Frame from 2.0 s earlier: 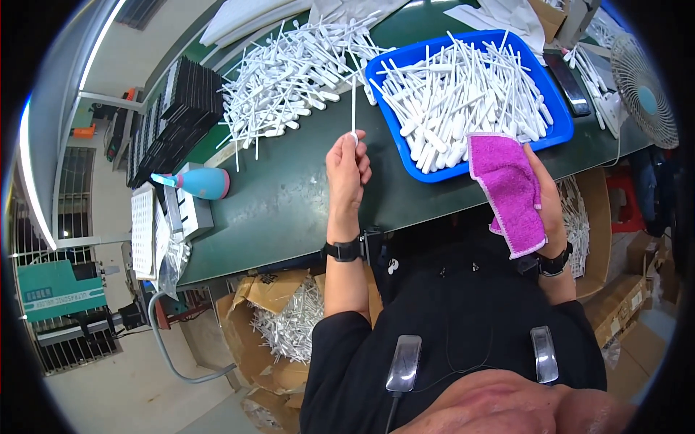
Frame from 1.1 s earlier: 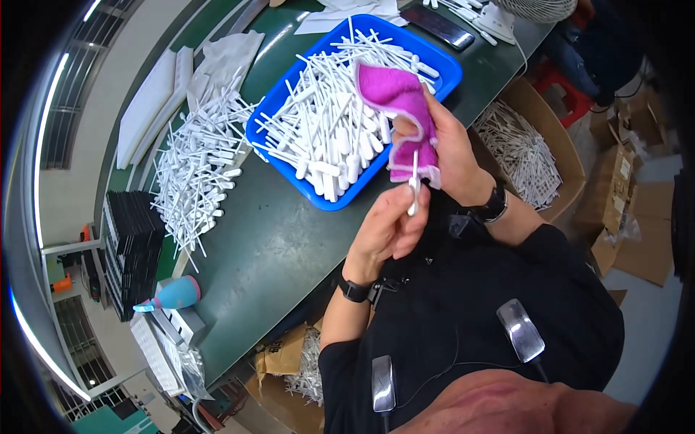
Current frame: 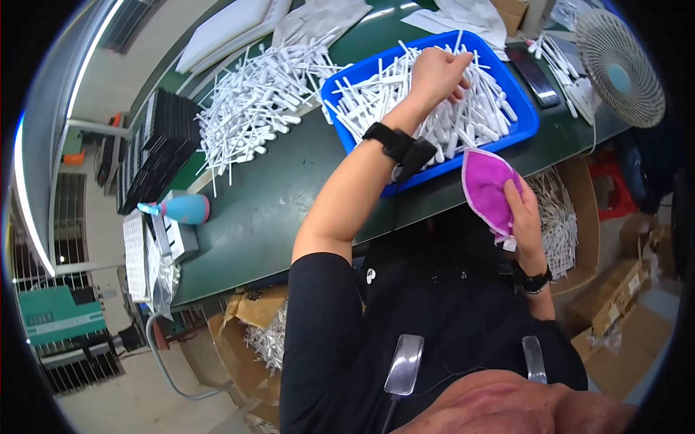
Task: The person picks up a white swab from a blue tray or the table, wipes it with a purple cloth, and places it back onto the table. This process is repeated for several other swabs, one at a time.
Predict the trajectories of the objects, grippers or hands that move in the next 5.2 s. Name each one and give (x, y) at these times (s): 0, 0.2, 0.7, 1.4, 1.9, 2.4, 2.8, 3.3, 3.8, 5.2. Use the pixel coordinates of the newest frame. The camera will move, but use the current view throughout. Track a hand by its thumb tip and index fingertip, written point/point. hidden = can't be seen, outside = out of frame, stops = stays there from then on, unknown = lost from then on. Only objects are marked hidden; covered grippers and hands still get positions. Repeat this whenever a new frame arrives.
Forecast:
purple cloth: (490, 192) (501, 192) (466, 191) (452, 186) (470, 156) (459, 157) (462, 178) (446, 209) (446, 180) (479, 174)
white swab: hidden hidden (298, 113) (307, 140) (445, 220) (474, 182) hidden hidden hidden (470, 144)
left hand: (467, 55)/(462, 69) (352, 59)/(340, 72) (310, 120)/(301, 120) (310, 156)/(316, 141) (444, 213)/(450, 216) (452, 195)/(442, 190) (463, 162)/(459, 153) (442, 160)/(443, 159) (438, 157)/(437, 146) (464, 103)/(469, 123)
right hand: (509, 182)/(497, 173) (518, 179)/(502, 168) (485, 169)/(467, 161) (476, 156)/(454, 153) (494, 131)/(467, 122) (474, 157)/(459, 141) (480, 154)/(453, 161) (455, 174)/(434, 194) (459, 157)/(436, 178) (479, 169)/(468, 162)

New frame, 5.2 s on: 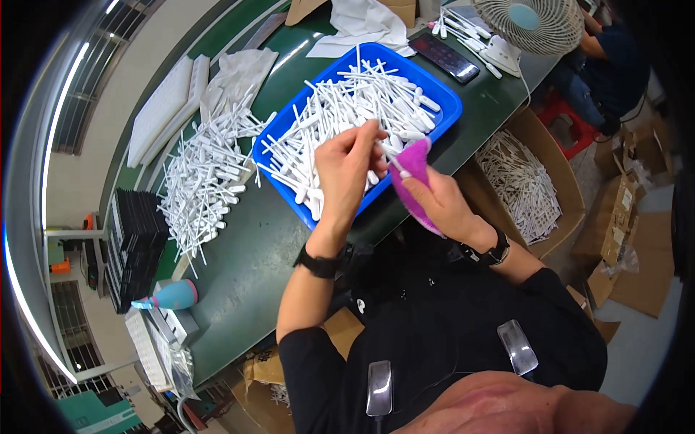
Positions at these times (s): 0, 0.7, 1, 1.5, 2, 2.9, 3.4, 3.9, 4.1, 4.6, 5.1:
purple cloth: (412, 181) (442, 184) (419, 196) (401, 207) (398, 208) (408, 193) (398, 174) (431, 156) (417, 155) (405, 185) (411, 200)
white swab: hidden hidden hidden (248, 214) (236, 207) (250, 210) (401, 212) (425, 195) (418, 188) hidden hidden
left hand: (369, 123)/(383, 138) (249, 158)/(248, 164) (263, 205)/(259, 210) (257, 202)/(252, 200) (244, 225)/(242, 217) (255, 230)/(254, 218) (399, 217)/(405, 219) (423, 214)/(424, 226) (426, 204)/(414, 205) (387, 163)/(388, 161) (380, 166)/(381, 157)
right hand: (409, 177)/(399, 173) (457, 146)/(428, 148) (427, 156)/(400, 162) (405, 164)/(378, 174) (398, 164)/(372, 172) (418, 149)/(388, 151) (414, 145)/(389, 152) (443, 127)/(432, 131) (436, 139)/(417, 131) (411, 168)/(389, 173) (409, 174)/(390, 197)

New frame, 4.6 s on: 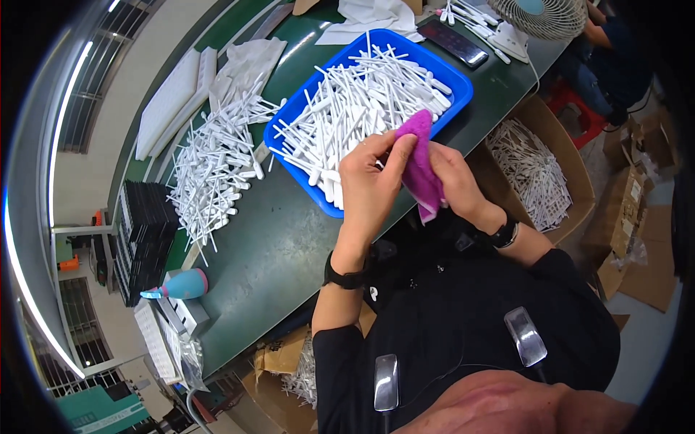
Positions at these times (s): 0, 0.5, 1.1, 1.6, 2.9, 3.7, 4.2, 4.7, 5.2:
purple cloth: (419, 163) (426, 178) (429, 171) (443, 174) (482, 143) (407, 166) (398, 153) (377, 155) (371, 152)
white swab: hidden hidden (413, 138) (432, 142) hidden hidden hidden hidden hidden
white swab: hidden hidden hidden hidden hidden (244, 182) (312, 160) (391, 185) (387, 161)
left hand: (402, 139)/(402, 139) (395, 142)/(395, 134) (407, 156)/(404, 144) (402, 140)/(403, 137) (252, 161)/(253, 167) (256, 203)/(263, 195) (307, 193)/(316, 181) (401, 195)/(402, 197) (384, 184)/(408, 200)
right hand: (425, 146)/(403, 152) (423, 152)/(404, 176) (422, 147)/(405, 162) (435, 152)/(420, 165) (484, 115)/(477, 126) (408, 126)/(394, 147) (418, 118)/(386, 119) (392, 139)/(371, 144) (404, 156)/(382, 167)

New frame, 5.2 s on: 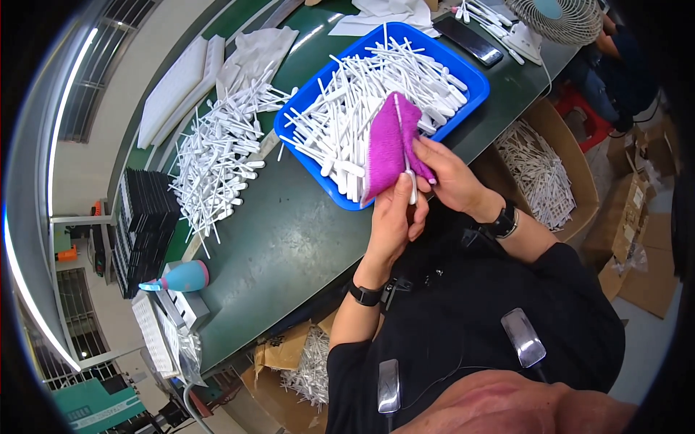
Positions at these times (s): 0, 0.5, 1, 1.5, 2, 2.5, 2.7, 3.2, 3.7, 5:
purple cloth: (391, 143) (400, 151) (402, 183) (444, 177) (431, 187) (432, 186) (432, 187) (450, 184) (451, 188) (415, 170)
white swab: (406, 154) (398, 148) (362, 172) (342, 120) hidden hidden hidden hidden hidden hidden
left hand: (402, 177)/(425, 195) (423, 198)/(420, 215) (335, 156)/(357, 163) (313, 100)/(325, 108) (424, 381)/(428, 389) (435, 360)/(439, 364) (437, 360)/(440, 364) (418, 361)/(420, 367) (290, 142)/(283, 133) (275, 200)/(266, 187)
right hand: (425, 149)/(402, 159) (412, 151)/(393, 153) (404, 196)/(391, 191) (441, 187)/(435, 184) (430, 197)/(420, 191) (433, 191)/(424, 186) (432, 191)/(423, 186) (449, 163)/(430, 170) (456, 155)/(431, 159) (417, 142)/(392, 148)

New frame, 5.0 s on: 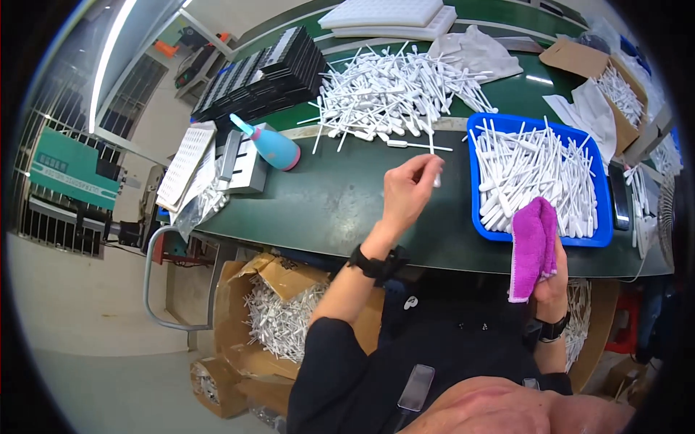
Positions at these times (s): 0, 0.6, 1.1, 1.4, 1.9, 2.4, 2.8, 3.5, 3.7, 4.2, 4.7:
purple cloth: (533, 245) (529, 251) (526, 222) (556, 239) (522, 241) (513, 262) (514, 272) (522, 261) (519, 264) (523, 265) (531, 279)
white swab: (433, 157) (418, 157) (520, 215) (529, 217) (542, 220) (509, 230) (517, 244) (525, 233) (521, 233) (512, 229) (519, 172)
left hand: (433, 166)/(435, 150) (421, 174)/(418, 159) (497, 234)/(502, 232) (529, 268)/(518, 288) (516, 260)/(507, 271) (503, 192)/(511, 207) (517, 199)/(520, 211) (522, 197)/(523, 208) (517, 197)/(519, 209) (497, 191)/(508, 205) (504, 120)/(508, 136)
right hand: (551, 229)/(533, 217) (548, 232)/(531, 220) (556, 226)/(539, 210) (567, 222)/(561, 225) (542, 235)/(529, 227) (526, 252)/(511, 242) (529, 254)/(516, 248) (533, 256)/(526, 243) (532, 260)/(527, 244) (531, 256)/(519, 245) (539, 271)/(521, 263)

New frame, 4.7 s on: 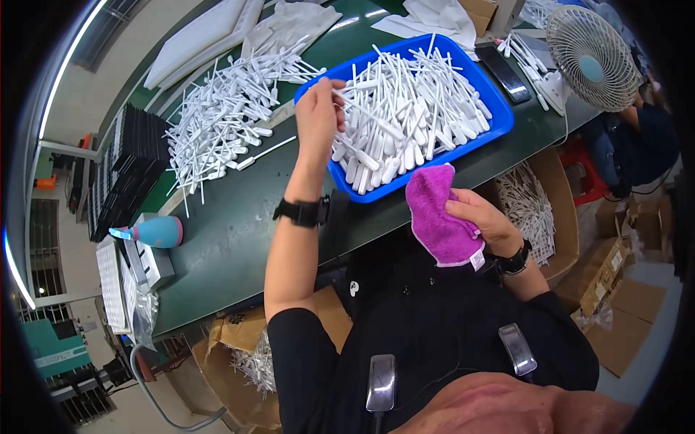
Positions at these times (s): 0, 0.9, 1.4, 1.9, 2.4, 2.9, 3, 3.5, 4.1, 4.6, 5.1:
purple cloth: (442, 215) (451, 183) (444, 184) (452, 173) (466, 163) (447, 159) (463, 171) (474, 187) (479, 194) (458, 210) (445, 188)
white swab: (264, 154) (263, 157) (299, 144) (330, 152) (438, 197) (456, 155) (467, 162) (452, 121) hidden hidden hidden
white swab: hidden hidden hidden hidden hidden hidden hidden hidden hidden (300, 85) (297, 104)
left hand: (325, 79)/(341, 90) (266, 160)/(276, 158) (307, 162)/(313, 149) (332, 164)/(340, 151) (448, 211)/(443, 223) (445, 190)/(447, 208) (451, 218)/(436, 229) (434, 79)/(444, 99) (288, 63)/(287, 64) (291, 89)/(306, 73) (293, 122)/(293, 107)
right hand: (445, 203)/(422, 205) (466, 157)/(437, 152) (459, 158)/(432, 154) (475, 154)/(449, 142) (486, 141)/(466, 137) (468, 169)/(448, 155) (474, 170)/(455, 156) (471, 192)/(454, 189) (487, 182)/(471, 179) (462, 194)/(445, 191) (453, 175)/(438, 166)

